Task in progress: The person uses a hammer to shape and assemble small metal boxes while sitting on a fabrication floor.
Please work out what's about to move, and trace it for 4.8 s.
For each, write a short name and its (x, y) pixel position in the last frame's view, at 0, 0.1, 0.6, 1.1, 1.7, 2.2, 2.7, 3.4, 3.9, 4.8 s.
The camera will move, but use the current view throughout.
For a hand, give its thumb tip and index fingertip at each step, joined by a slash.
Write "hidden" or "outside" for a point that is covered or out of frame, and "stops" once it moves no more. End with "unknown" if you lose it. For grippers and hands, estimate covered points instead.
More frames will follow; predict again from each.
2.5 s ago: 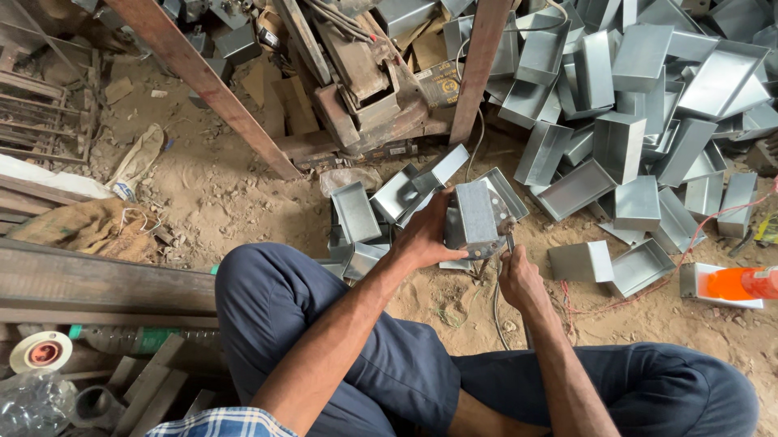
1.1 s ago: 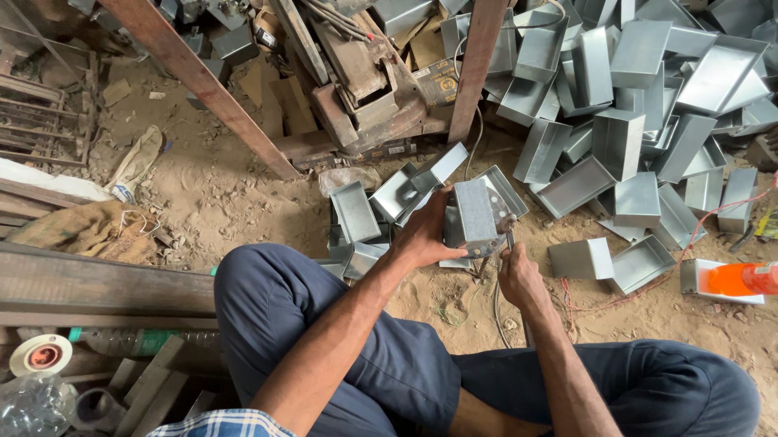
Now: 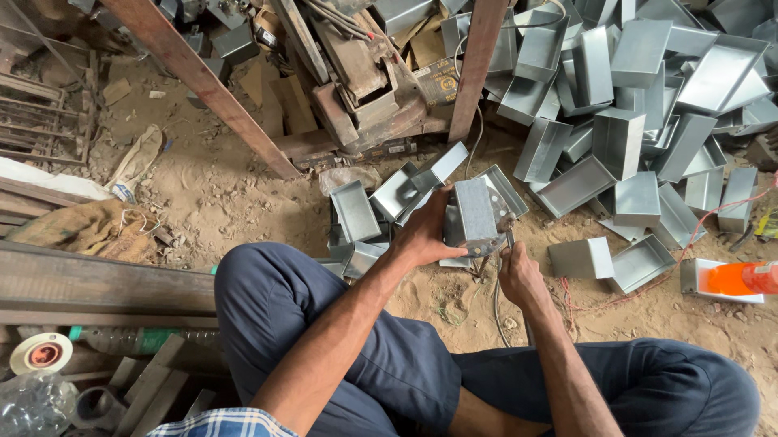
rectangular galvanized metal box: (469, 212) (470, 212) (472, 215) (474, 215) (465, 225) (454, 216) (445, 213) (447, 214) (451, 216) (442, 214)
ball-peen hammer: (511, 243) (510, 243) (602, 198) (589, 222) (539, 226) (524, 226) (529, 205) (487, 211) (502, 201) (478, 211)
left hand: (467, 259)/(449, 186) (467, 258)/(450, 185) (466, 253)/(455, 188) (466, 254)/(455, 185) (442, 253)/(462, 193) (456, 238)/(438, 205) (443, 235)/(428, 210) (447, 240)/(433, 210) (444, 235)/(435, 218) (451, 236)/(427, 216)
right hand: (508, 252)/(514, 256) (507, 249)/(512, 254) (585, 212)/(574, 209) (587, 229)/(574, 234) (538, 234)/(532, 237) (523, 237)/(526, 232) (527, 230)/(528, 195) (499, 231)/(494, 199) (506, 230)/(505, 195) (492, 244)/(481, 216)

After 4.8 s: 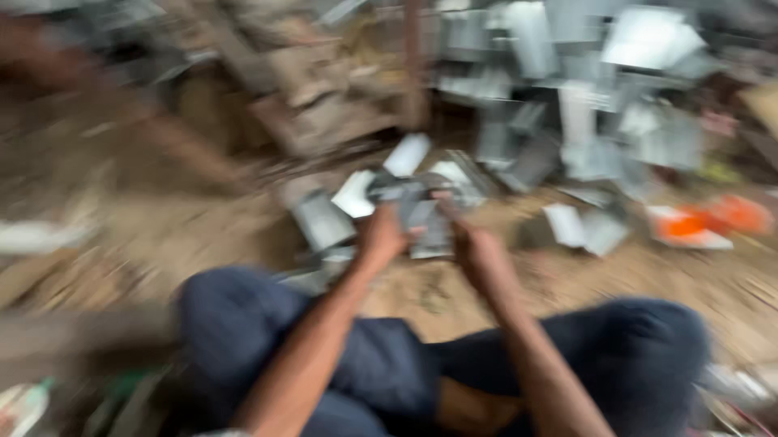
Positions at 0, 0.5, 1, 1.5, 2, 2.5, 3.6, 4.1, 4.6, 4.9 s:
ball-peen hammer: (442, 204) (448, 210) (446, 212) (449, 212) (448, 212) (448, 210) (426, 183) (471, 170) (458, 185) (456, 203)
right hand: (460, 234)/(446, 208) (451, 227)/(446, 193) (450, 230)/(444, 198) (453, 229)/(448, 195) (452, 229)/(448, 195) (454, 227)/(448, 193) (444, 223)/(428, 178) (471, 201)/(470, 165) (462, 212)/(457, 180) (471, 224)/(462, 194)

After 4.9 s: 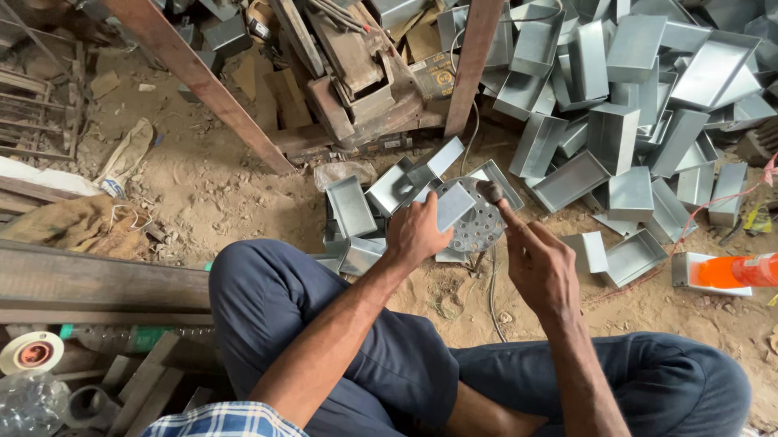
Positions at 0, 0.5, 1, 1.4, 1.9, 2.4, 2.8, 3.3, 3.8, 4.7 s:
rectangular galvanized metal box: (449, 208) (447, 206) (437, 232) (457, 172) (449, 156) (451, 167) (448, 167) (451, 166) stops
ball-peen hammer: (500, 209) (498, 207) (513, 208) (533, 200) (496, 200) (494, 203) (496, 196) (498, 196) (490, 195) (468, 204)
left hand: (448, 228)/(431, 198) (451, 228)/(428, 211) (461, 214)/(451, 209) (457, 191)/(452, 179) (463, 195)/(447, 206) (460, 200)/(442, 216) (458, 198)/(437, 217) (461, 197)/(440, 217) (461, 200)/(450, 215) (461, 201)/(455, 205)
right hand: (511, 232)/(508, 201) (506, 226)/(500, 208) (519, 241)/(520, 199) (524, 229)/(541, 188) (504, 230)/(496, 212) (503, 230)/(496, 191) (499, 221)/(496, 182) (504, 221)/(499, 184) (498, 225)/(494, 182) (477, 231)/(470, 193)

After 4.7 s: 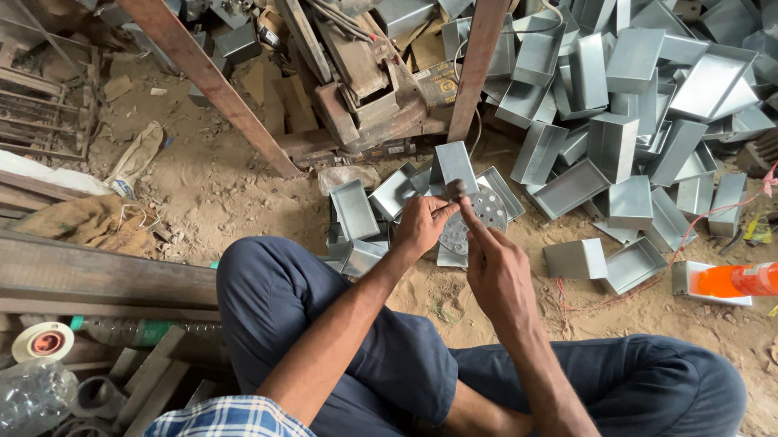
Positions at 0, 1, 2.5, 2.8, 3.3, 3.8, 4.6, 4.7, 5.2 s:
rectangular galvanized metal box: (453, 170) (450, 207) (446, 240) (459, 231) (459, 228) (461, 224) (456, 234) (453, 229) (470, 219)
ball-peen hammer: (464, 208) (519, 224) (488, 219) (487, 216) (479, 211) (511, 208) (521, 234) (514, 238) (524, 231)
left hand: (459, 206)/(454, 210) (431, 162)/(435, 189) (454, 215)/(453, 211) (468, 251)/(444, 209) (455, 250)/(443, 226) (462, 247)/(443, 212) (464, 230)/(457, 225) (466, 218)/(463, 223) (461, 194)/(475, 205)
right hand: (473, 234)/(467, 197) (486, 235)/(518, 210) (495, 243)/(488, 205) (492, 238)/(487, 202) (491, 226)/(486, 193) (507, 230)/(512, 195) (499, 236)/(511, 241) (482, 243)/(505, 236) (483, 246)/(514, 236)

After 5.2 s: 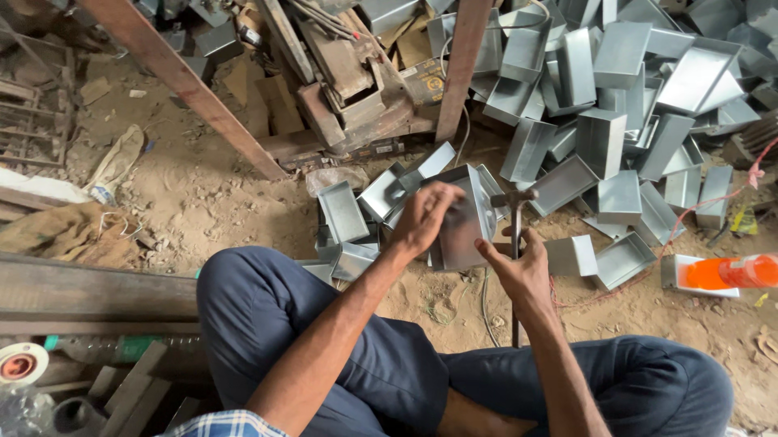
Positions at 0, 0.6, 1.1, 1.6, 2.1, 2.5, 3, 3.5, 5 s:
rectangular galvanized metal box: (462, 218) (474, 206) (442, 211) (441, 223) (446, 224) (443, 225) (449, 226) (451, 227) (450, 216)
ball-peen hammer: (515, 231) (530, 232) (502, 227) (483, 233) (474, 237) (472, 248) (474, 250) (481, 250) (481, 241)
left hand: (452, 194)/(466, 204) (431, 172)/(488, 185) (440, 187)/(452, 199) (447, 209)/(450, 219) (453, 215)/(453, 219) (451, 221)/(442, 229) (451, 223)/(444, 228) (452, 220)/(425, 231) (450, 209)/(402, 215)
right hand: (475, 246)/(506, 236) (505, 241)/(514, 233) (499, 238)/(500, 224) (482, 253)/(478, 219) (479, 250)/(467, 227) (471, 259)/(478, 247) (472, 267)/(479, 259) (477, 261)/(485, 259) (485, 258)/(490, 258)

